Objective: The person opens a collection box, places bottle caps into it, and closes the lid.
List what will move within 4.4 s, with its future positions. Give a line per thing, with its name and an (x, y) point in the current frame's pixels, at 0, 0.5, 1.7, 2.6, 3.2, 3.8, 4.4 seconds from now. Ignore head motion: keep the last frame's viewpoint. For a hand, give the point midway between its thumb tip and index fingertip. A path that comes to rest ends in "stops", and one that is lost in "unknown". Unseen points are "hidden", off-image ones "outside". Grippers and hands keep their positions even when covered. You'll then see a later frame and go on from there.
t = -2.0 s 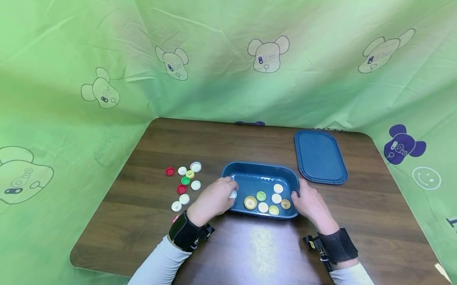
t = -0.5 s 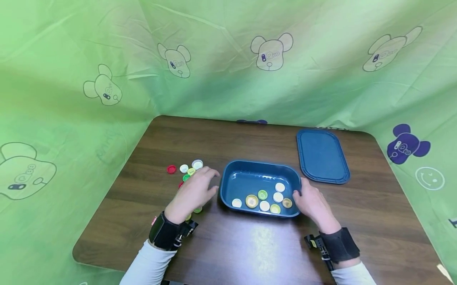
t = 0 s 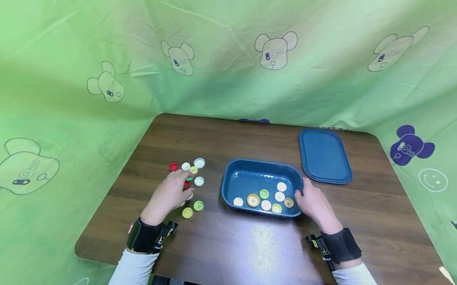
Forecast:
white bottle cap: (180, 201) (180, 201) (180, 200) (213, 186) (238, 187) (239, 193) (238, 193)
left hand: (190, 186) (177, 201) (177, 207) (216, 190) (242, 191) (244, 190) (239, 188)

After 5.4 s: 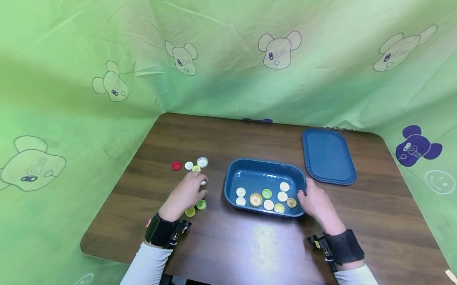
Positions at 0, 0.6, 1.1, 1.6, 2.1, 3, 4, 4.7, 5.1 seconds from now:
white bottle cap: (190, 194) (190, 194) (190, 194) (190, 194) (197, 189) (223, 180) (254, 183) (253, 189) (253, 189)
left hand: (204, 189) (188, 198) (189, 199) (188, 198) (198, 193) (224, 182) (258, 185) (245, 184) (226, 184)

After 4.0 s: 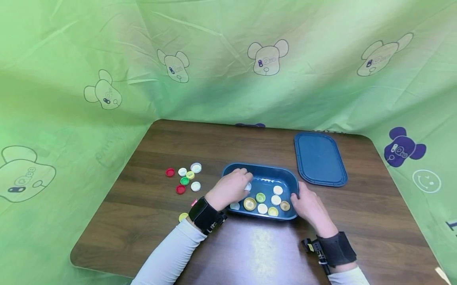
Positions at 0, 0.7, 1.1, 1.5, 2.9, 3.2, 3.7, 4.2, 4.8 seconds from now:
light green bottle cap: (195, 211) (195, 211) (195, 211) (195, 211) (196, 209) (197, 204) (215, 187) (235, 184) (235, 183)
left hand: (251, 189) (237, 188) (219, 189) (205, 194) (196, 215) (197, 208) (217, 190) (238, 188) (238, 187)

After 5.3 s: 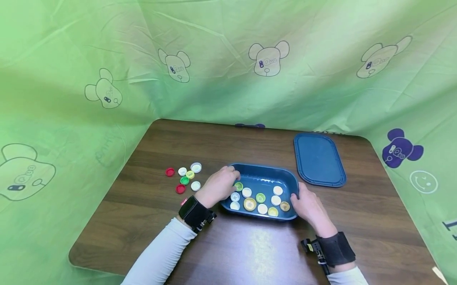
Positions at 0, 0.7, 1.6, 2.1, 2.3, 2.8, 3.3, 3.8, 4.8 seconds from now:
light green bottle cap: (239, 187) (244, 180) stops
yellow bottle cap: (184, 218) (184, 218) (184, 218) (183, 218) (183, 218) (193, 203) (215, 187) (228, 181) (234, 187)
left hand: (238, 186) (218, 186) (188, 221) (184, 224) (184, 224) (194, 209) (219, 191) (231, 185) (233, 182)

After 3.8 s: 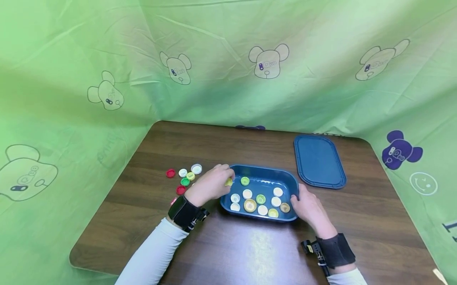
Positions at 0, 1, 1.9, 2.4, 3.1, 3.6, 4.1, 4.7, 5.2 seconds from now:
red bottle cap: (181, 190) (181, 190) (181, 190) (181, 190) (181, 190) (194, 181) (225, 174) (251, 179) (262, 186)
left hand: (231, 186) (233, 183) (189, 190) (177, 193) (180, 194) (194, 185) (227, 178) (254, 182) (260, 183)

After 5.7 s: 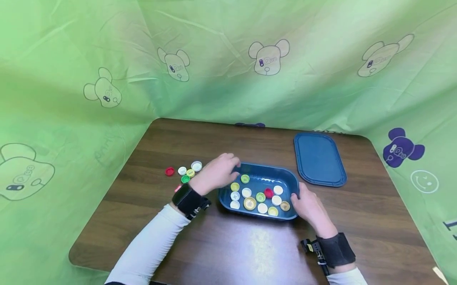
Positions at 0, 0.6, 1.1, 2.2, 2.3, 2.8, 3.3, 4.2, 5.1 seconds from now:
white bottle cap: (195, 185) (195, 185) (195, 185) (199, 185) (200, 183) (228, 173) (254, 178) (255, 189) (255, 189)
left hand: (238, 172) (187, 178) (194, 185) (198, 187) (198, 186) (230, 175) (257, 183) (257, 182) (192, 179)

